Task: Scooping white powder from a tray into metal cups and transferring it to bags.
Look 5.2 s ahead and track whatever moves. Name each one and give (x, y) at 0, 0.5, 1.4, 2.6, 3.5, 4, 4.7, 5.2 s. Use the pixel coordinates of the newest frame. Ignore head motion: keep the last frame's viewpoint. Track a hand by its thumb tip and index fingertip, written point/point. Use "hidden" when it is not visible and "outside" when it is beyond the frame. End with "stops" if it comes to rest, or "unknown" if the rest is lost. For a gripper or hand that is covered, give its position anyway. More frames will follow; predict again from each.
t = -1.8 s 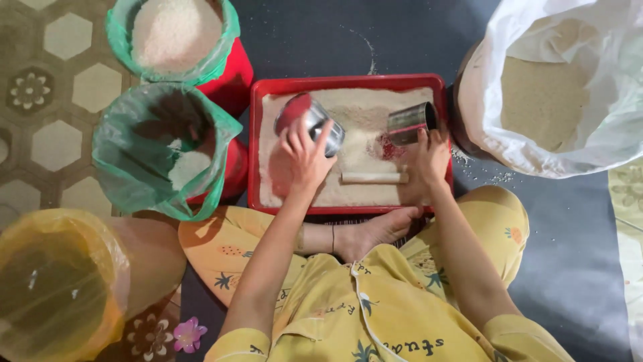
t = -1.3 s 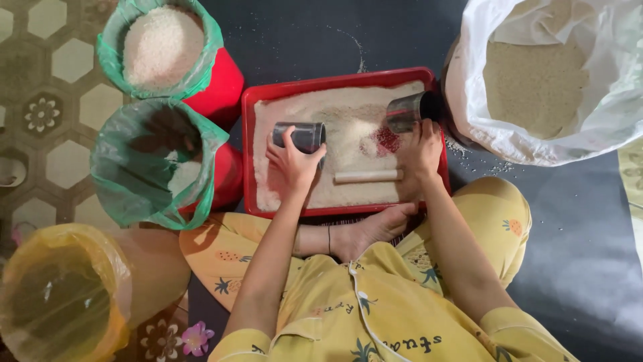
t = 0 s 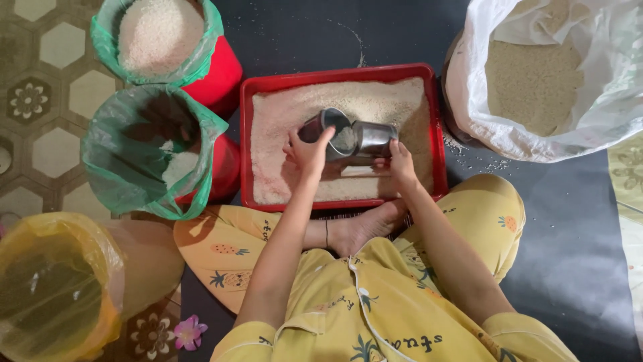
large steel cup: (327, 133) (301, 103) (356, 98) (309, 154) (302, 152) stops
small steel cup: (374, 140) (398, 124) (378, 139) (378, 139) (375, 127) (209, 112) (199, 112) (203, 84)
white leveling tube: (368, 171) (368, 171) (368, 171) (387, 155) (375, 169) stops
left hand: (337, 128)/(303, 126) (320, 106)/(280, 92) (379, 127)/(379, 99) (325, 138)/(317, 141) (321, 128)/(314, 129) (323, 131)/(312, 126) (322, 127)/(313, 125) (323, 125)/(317, 123)
right hand: (393, 140)/(386, 144) (385, 137)/(392, 138) (363, 186)/(361, 164) (365, 154)/(369, 148) (364, 138)/(390, 113) (228, 136)/(187, 82) (206, 141)/(182, 147) (192, 119)/(186, 110)

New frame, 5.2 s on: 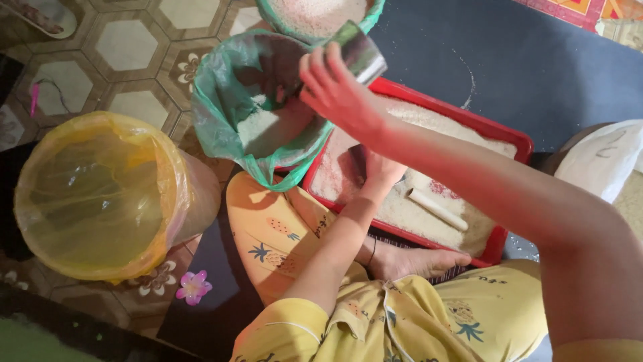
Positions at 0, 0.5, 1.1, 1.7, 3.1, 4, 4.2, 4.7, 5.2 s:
large steel cup: (366, 162) (381, 161) (402, 156) (407, 137) (382, 161) (382, 165) (381, 165) (378, 166) (377, 171)
small steel cup: (352, 58) (463, 142) (454, 179) (473, 180) (437, 174) (442, 178) (446, 178) (400, 103) (331, 80)
white leveling tube: (437, 210) (437, 210) (437, 210) (437, 210) (458, 166) (425, 206) stops
left hand: (401, 143)/(396, 138) (388, 152)/(387, 147) (423, 174)/(396, 139) (414, 129)/(374, 120) (402, 181)/(388, 147) (396, 155)/(391, 153) stops
right hand: (320, 86)/(319, 75) (455, 148)/(474, 151) (470, 184)/(464, 196) (457, 188)/(462, 193) (440, 164)/(449, 149) (418, 187)/(442, 174) (431, 183)/(451, 185) (378, 130)/(420, 71) (337, 111)/(296, 58)

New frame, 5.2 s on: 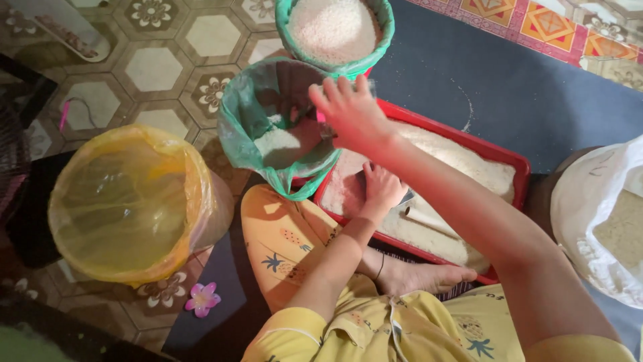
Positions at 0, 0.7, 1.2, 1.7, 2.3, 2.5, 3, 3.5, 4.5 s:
large steel cup: (386, 190) (385, 185) (398, 182) (425, 181) (466, 158) (479, 153) (396, 184) (395, 183) (385, 192)
small steel cup: (347, 106) (411, 121) (475, 198) (477, 202) (470, 201) (470, 200) (470, 200) (470, 200) (439, 196)
white leveling tube: (433, 223) (433, 223) (433, 223) (433, 223) (433, 223) (441, 230) (451, 205) (454, 205) hidden
left hand: (402, 173)/(396, 173) (404, 180)/(395, 175) (417, 207)/(402, 173) (428, 176)/(398, 167) (473, 192)/(480, 156) (481, 192)/(502, 162) (413, 210)/(408, 179) (414, 198)/(404, 176) (408, 181)/(400, 176)
right hand: (350, 133)/(315, 85) (398, 144)/(416, 116) (488, 204)/(483, 213) (479, 215)/(473, 218) (439, 226)/(471, 209) (438, 238)/(451, 227) (455, 216)/(463, 204) (456, 215)/(461, 202) (422, 194)/(454, 172)

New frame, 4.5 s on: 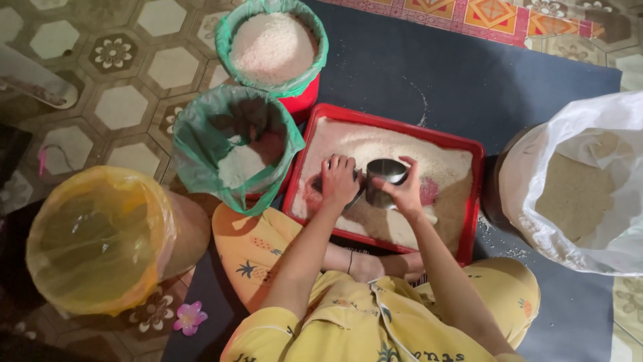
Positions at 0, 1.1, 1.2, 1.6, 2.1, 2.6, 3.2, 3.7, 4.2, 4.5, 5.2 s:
large steel cup: (342, 185) (343, 189) (343, 186) (342, 184) (342, 183) (343, 172) (369, 157) (368, 159) (387, 137) (411, 143) (351, 169)
small steel cup: (385, 181) (308, 119) (326, 125) (412, 179) (413, 191) (417, 189) (411, 179) (454, 174) (401, 178) (409, 183) (409, 183)
left hand: (361, 171)/(353, 168) (364, 177)/(359, 163) (363, 177)/(357, 165) (357, 175)/(350, 169) (358, 171)/(353, 167) (364, 185)/(345, 159) (394, 172)/(369, 146) (369, 149)/(342, 148) (409, 164)/(387, 124) (419, 180)/(438, 148) (372, 188)/(358, 155)
right hand: (371, 182)/(400, 157) (288, 130)/(273, 114) (317, 145)/(294, 115) (401, 193)/(422, 167) (399, 205)/(419, 173) (424, 185)/(435, 185) (426, 180)/(427, 182) (447, 184)/(448, 184) (391, 195)/(396, 189) (409, 217)/(420, 205) (411, 217)/(413, 202)

